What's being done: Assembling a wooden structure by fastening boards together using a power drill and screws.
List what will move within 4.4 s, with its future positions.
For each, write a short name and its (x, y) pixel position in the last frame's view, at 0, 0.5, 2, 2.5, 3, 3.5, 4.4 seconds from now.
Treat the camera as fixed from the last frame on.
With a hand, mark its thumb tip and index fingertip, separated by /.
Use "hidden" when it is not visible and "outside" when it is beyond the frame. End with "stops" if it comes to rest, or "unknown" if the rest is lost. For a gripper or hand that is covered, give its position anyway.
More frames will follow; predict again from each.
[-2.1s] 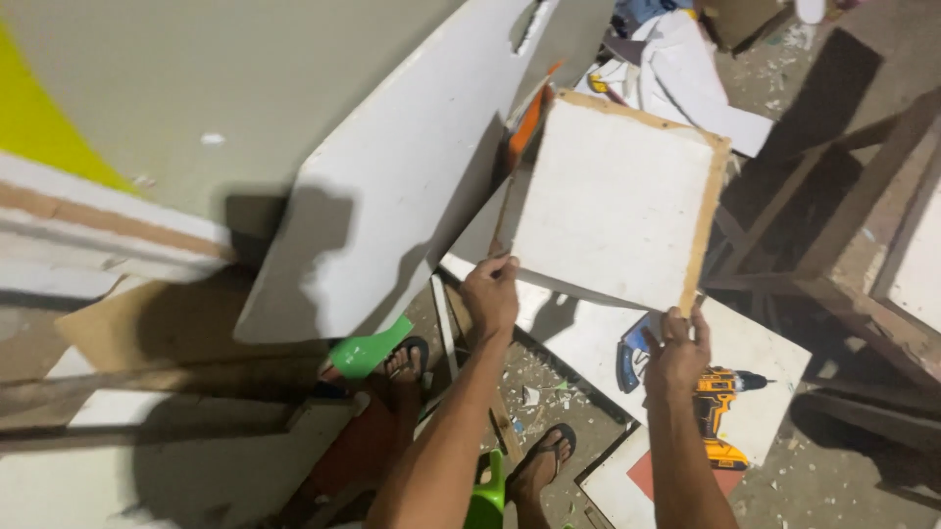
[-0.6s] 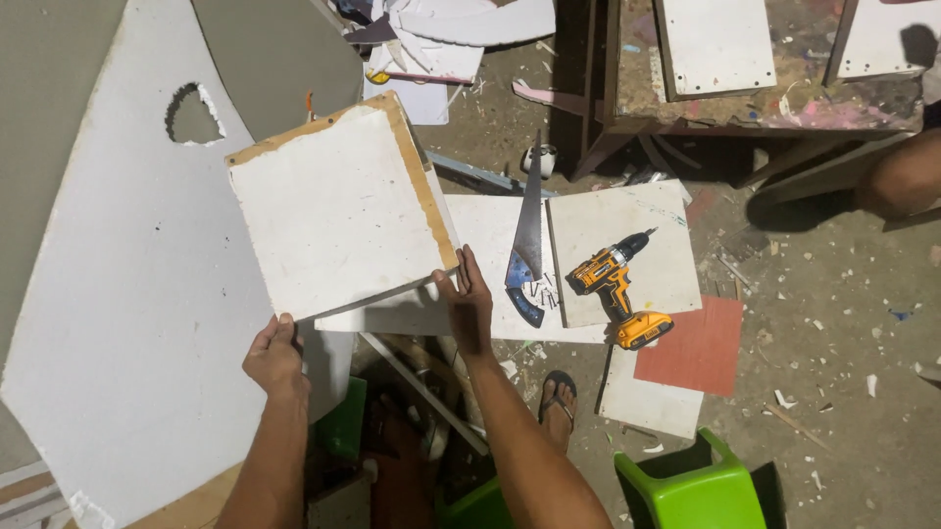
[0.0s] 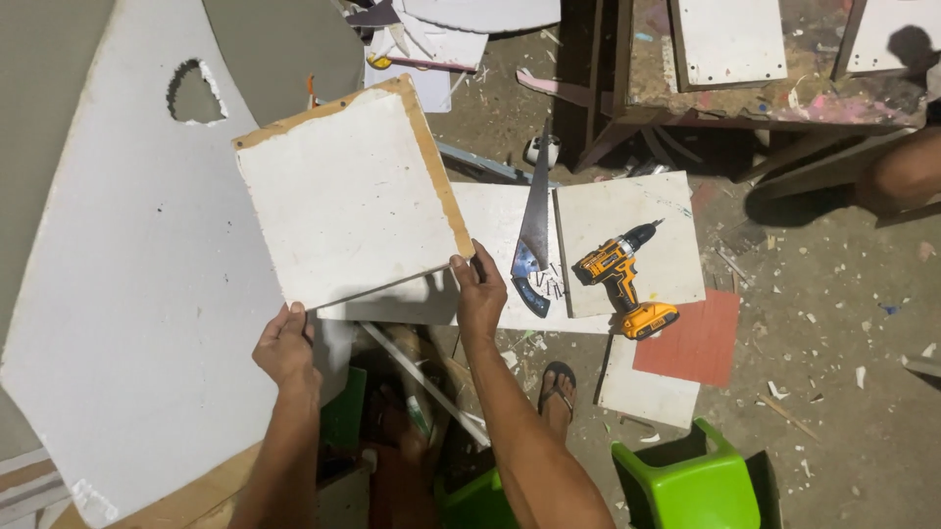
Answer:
white wooden box with square top panel: (353, 195) (353, 194) (337, 206) (333, 202) (332, 204) (336, 198) (337, 196)

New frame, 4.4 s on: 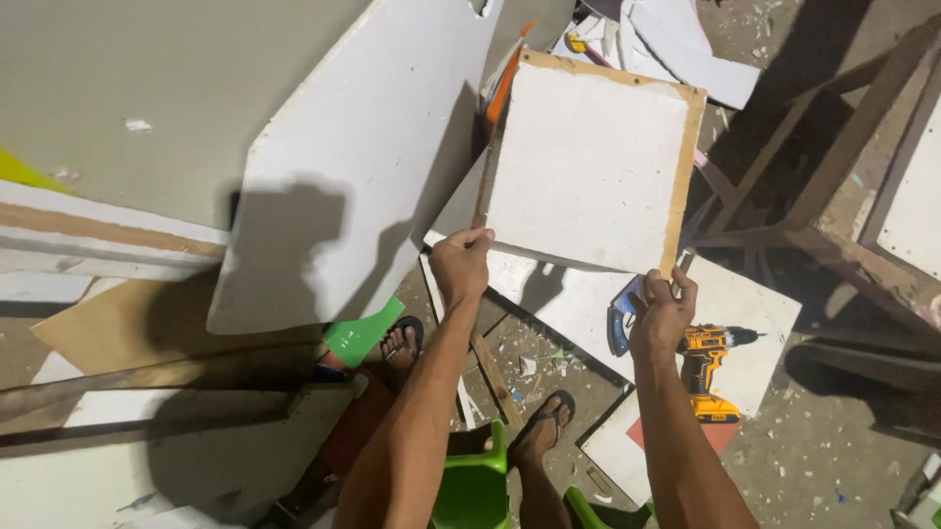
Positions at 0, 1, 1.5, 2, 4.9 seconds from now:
right hand: (651, 270)/(674, 265) (654, 268)/(673, 262) (651, 270)/(672, 265) (635, 379)/(623, 382) outside

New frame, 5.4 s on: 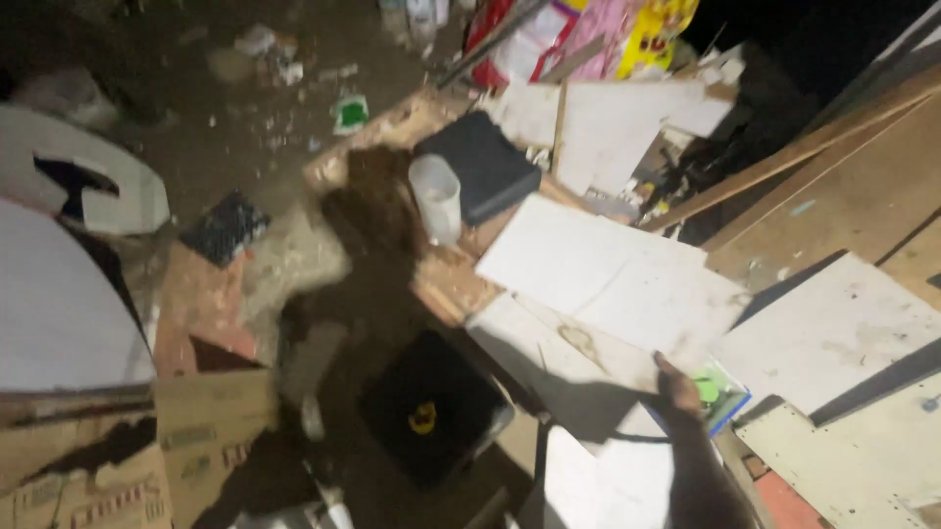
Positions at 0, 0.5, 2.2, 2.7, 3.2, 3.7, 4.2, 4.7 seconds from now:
stained white flat boards: (603, 309) (805, 267) (623, 292) (604, 291) hidden hidden hidden hidden
right hand: (637, 397)/(658, 351) (852, 424)/(893, 356) (663, 388)/(677, 387) (560, 428)/(562, 429) outside unknown

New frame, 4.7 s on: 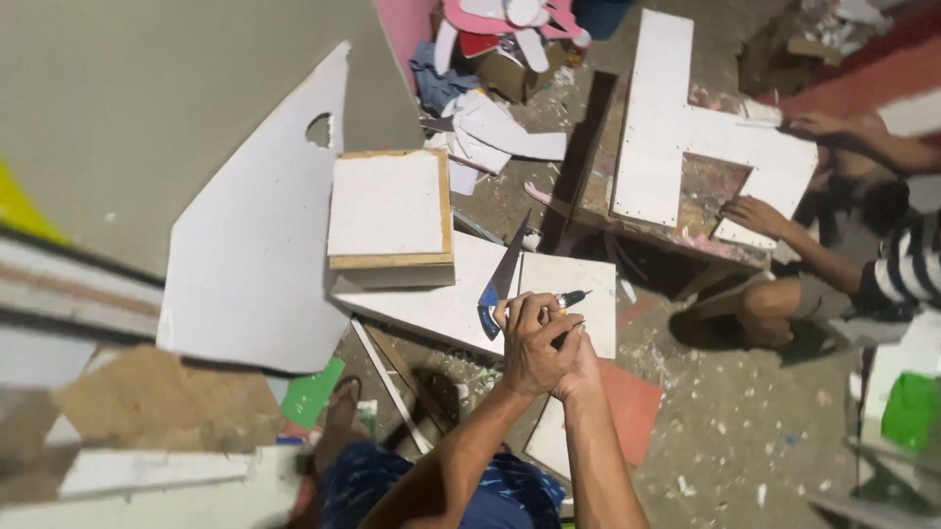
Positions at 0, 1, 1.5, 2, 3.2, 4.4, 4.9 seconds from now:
orange and black cordless drill: (555, 322) (555, 322) (555, 322) (555, 322) (480, 271) (423, 211) (420, 214)
left hand: (581, 326)/(579, 323) (498, 300)/(498, 299) (495, 287)/(495, 285) (479, 287)/(475, 291) (329, 283)/(323, 271) (339, 256)/(335, 255) (341, 260)/(335, 258)
right hand: (544, 299)/(536, 303) (514, 298)/(508, 297) (506, 305)/(499, 304) (515, 312)/(507, 309) (479, 273)/(478, 271) (423, 235)/(421, 198) (372, 263)/(364, 251)

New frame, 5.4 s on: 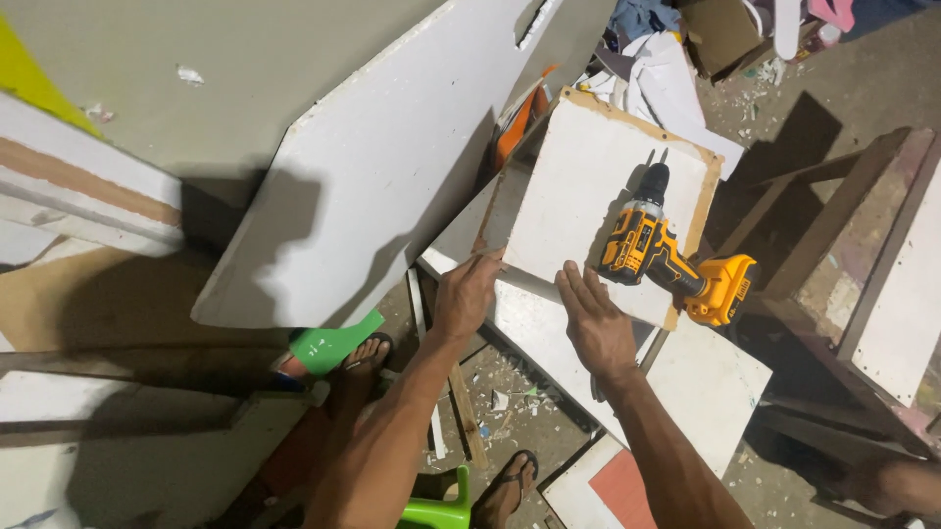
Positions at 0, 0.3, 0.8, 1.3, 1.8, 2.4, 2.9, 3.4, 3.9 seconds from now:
left hand: (501, 269)/(504, 267) (493, 253)/(488, 252) (509, 247)/(503, 244) (507, 250)/(505, 247) (480, 271)/(472, 252) (488, 234)/(481, 234) (506, 229)/(507, 231) (512, 241)/(510, 243) (518, 252)/(522, 249)
right hand: (578, 305)/(557, 278) (578, 301)/(556, 277) (570, 298)/(555, 276) (533, 295)/(519, 265) (537, 304)/(518, 262) (540, 291)/(520, 263) (534, 281)/(521, 263) stops

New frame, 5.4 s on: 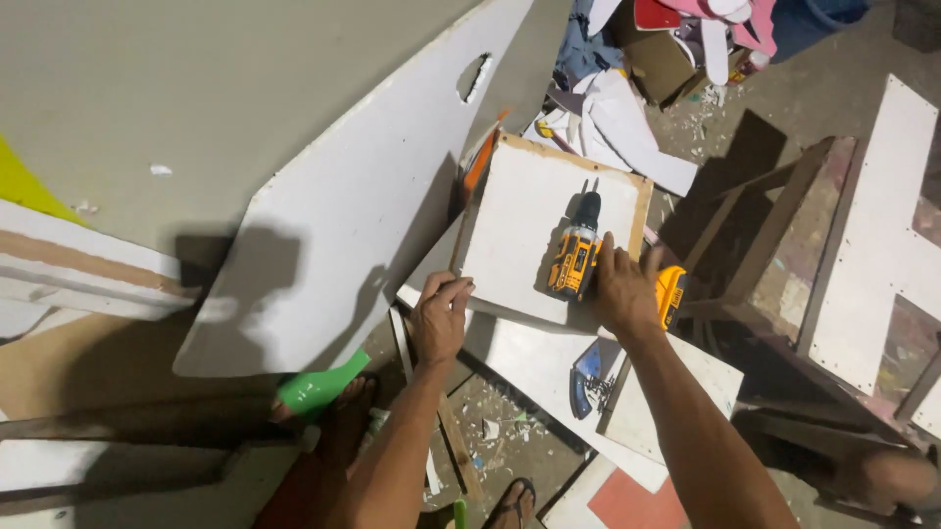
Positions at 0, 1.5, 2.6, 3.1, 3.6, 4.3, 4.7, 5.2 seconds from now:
orange and black cordless drill: (600, 267) (567, 323) (456, 342) (570, 346) (542, 330) (549, 310) (542, 299) (538, 293)
left hand: (470, 287)/(473, 281) (457, 294)/(462, 294) (464, 336)/(461, 286) (464, 288)/(470, 282) (463, 301)/(468, 284) (468, 289)/(471, 284) stops
right hand: (607, 293)/(606, 236) (526, 337)/(536, 338) (429, 350)/(434, 334) (498, 342)/(504, 335) (503, 346)/(511, 347) (521, 333)/(530, 322) (505, 322)/(526, 297) (514, 325)/(532, 303)

